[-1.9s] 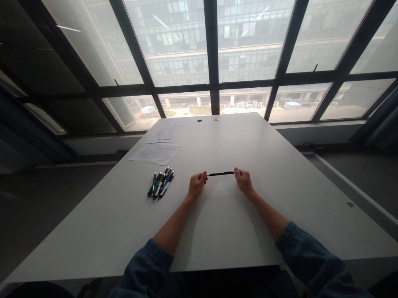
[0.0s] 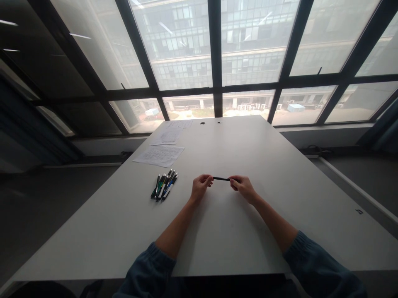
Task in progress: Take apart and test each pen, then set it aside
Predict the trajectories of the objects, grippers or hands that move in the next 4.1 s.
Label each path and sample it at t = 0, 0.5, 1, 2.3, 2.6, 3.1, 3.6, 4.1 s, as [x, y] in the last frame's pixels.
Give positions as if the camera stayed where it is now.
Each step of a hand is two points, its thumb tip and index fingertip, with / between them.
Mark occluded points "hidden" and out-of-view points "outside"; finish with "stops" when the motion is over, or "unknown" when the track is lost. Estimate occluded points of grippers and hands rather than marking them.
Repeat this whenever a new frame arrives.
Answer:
black pen: [222, 179] [223, 179] [223, 179] [224, 180] [224, 176] [224, 173] [252, 156] [248, 161]
white sheet of paper: [159, 156] [159, 156] [159, 156] [159, 156] [162, 151] [180, 153] [220, 158] [232, 190]
left hand: [212, 177]/[213, 177] [213, 178]/[214, 177] [213, 177]/[214, 181] [193, 163]/[191, 160] [178, 154]/[173, 155] [191, 158]/[191, 158] [196, 161]/[191, 161] [212, 193]/[213, 180]
right hand: [230, 180]/[228, 180] [230, 180]/[229, 180] [231, 180]/[229, 181] [231, 180]/[229, 181] [230, 177]/[229, 178] [231, 174]/[230, 175] [255, 163]/[255, 163] [253, 165]/[253, 165]

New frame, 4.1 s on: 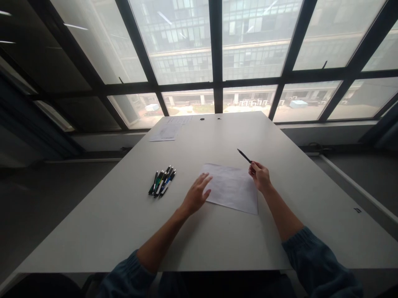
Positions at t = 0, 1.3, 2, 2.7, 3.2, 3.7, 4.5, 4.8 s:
black pen: [247, 158] [225, 178] [225, 177] [234, 172] stops
white sheet of paper: [229, 187] [217, 185] stops
thin pen refill: hidden hidden [213, 177] [207, 174] [211, 175] [220, 177] [227, 176] [227, 180]
left hand: [209, 190]/[211, 177] [214, 178]/[215, 183] [211, 177]/[210, 176] [203, 175]/[203, 175] [206, 177]/[207, 177] [213, 178]/[214, 178] [210, 180]/[210, 179] [213, 182]/[213, 181]
right hand: [251, 163]/[251, 163] [232, 178]/[230, 177] [233, 176]/[231, 177] [243, 172]/[241, 172] [241, 175]/[239, 174] [229, 179]/[227, 174] [234, 177]/[233, 178] [234, 179]/[233, 179]

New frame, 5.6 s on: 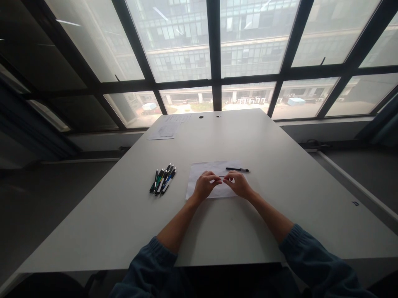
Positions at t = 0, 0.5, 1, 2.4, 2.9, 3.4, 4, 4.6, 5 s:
left hand: [222, 182]/[221, 180] [216, 177]/[217, 180] [214, 180]/[215, 177] [212, 176]/[212, 176] [211, 175]/[211, 175] [211, 175]/[211, 175] [216, 178]/[216, 177] [208, 182]/[208, 182] [211, 173]/[211, 173]
right hand: [224, 180]/[224, 182] [226, 177]/[226, 179] [226, 178]/[226, 180] [232, 176]/[230, 177] [232, 173]/[230, 175] [231, 174]/[230, 176] [228, 175]/[227, 178] [231, 173]/[230, 176] [231, 173]/[230, 176]

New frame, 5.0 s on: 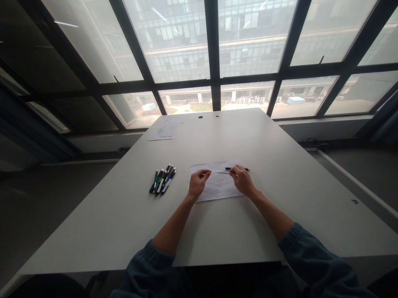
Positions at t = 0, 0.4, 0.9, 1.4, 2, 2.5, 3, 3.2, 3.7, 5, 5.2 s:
black pen: [234, 169] [234, 169] [234, 169] [234, 169] [235, 170] [233, 169] [233, 170] [232, 172] [222, 175] stops
thin pen refill: [224, 173] [223, 174] [222, 175] [222, 176] [216, 172] [211, 170] [213, 171] [214, 173] hidden hidden hidden
left hand: [210, 173]/[211, 173] [215, 175]/[213, 173] [216, 175]/[215, 174] [218, 179]/[219, 176] [211, 176]/[212, 176] [206, 174]/[207, 174] [207, 175]/[208, 175] [208, 176]/[209, 176] [215, 178]/[214, 174] [213, 175]/[212, 172] [215, 177]/[212, 167]
right hand: [231, 172]/[230, 175] [229, 173]/[228, 176] [229, 174]/[228, 177] [228, 175]/[227, 178] [238, 169]/[236, 166] [236, 169]/[235, 171] [236, 170]/[235, 171] [234, 171]/[233, 172] [227, 175]/[226, 176] stops

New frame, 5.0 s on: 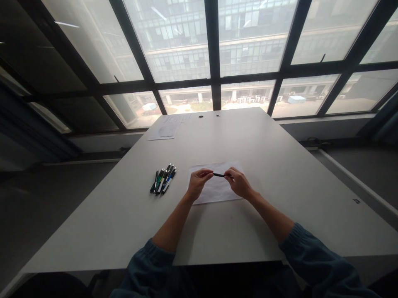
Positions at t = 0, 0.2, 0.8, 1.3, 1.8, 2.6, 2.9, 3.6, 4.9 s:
black pen: [221, 175] [221, 175] [220, 176] [221, 175] [221, 175] [222, 175] [222, 175] [221, 175] [234, 176]
left hand: [214, 175]/[213, 171] [215, 176]/[212, 167] [211, 172]/[210, 178] [213, 174]/[212, 174] [213, 173]/[212, 177] [213, 174]/[213, 175] [214, 175]/[212, 177] [213, 175]/[212, 177] [224, 183]/[225, 189]
right hand: [226, 177]/[224, 178] [226, 176]/[225, 178] [226, 177]/[225, 178] [227, 176]/[226, 177] [227, 176]/[225, 177] [227, 176]/[226, 177] [227, 176]/[225, 177] [227, 174]/[227, 176] [234, 166]/[228, 173]

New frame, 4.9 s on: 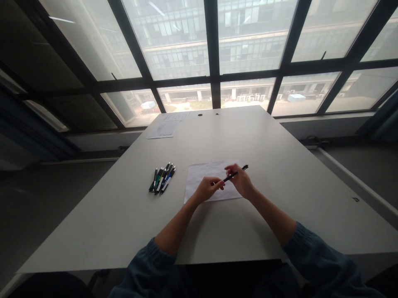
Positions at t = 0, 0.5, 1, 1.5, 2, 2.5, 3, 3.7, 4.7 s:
black pen: [234, 175] [240, 173] [224, 163] [223, 164] [223, 164] [217, 171] [217, 168] [218, 167] [270, 150]
left hand: [225, 182]/[225, 188] [212, 180]/[211, 170] [213, 185]/[209, 172] [213, 185]/[208, 173] [213, 186]/[208, 173] [210, 173]/[214, 167] [213, 175]/[217, 170] [211, 172]/[213, 167] [214, 170]/[216, 170]
right hand: [234, 165]/[228, 171] [226, 169]/[226, 170] [213, 166]/[217, 168] [214, 168]/[216, 169] [214, 168]/[216, 170] [216, 164]/[215, 165] [219, 168]/[215, 162] [224, 167]/[221, 163] [269, 154]/[271, 153]

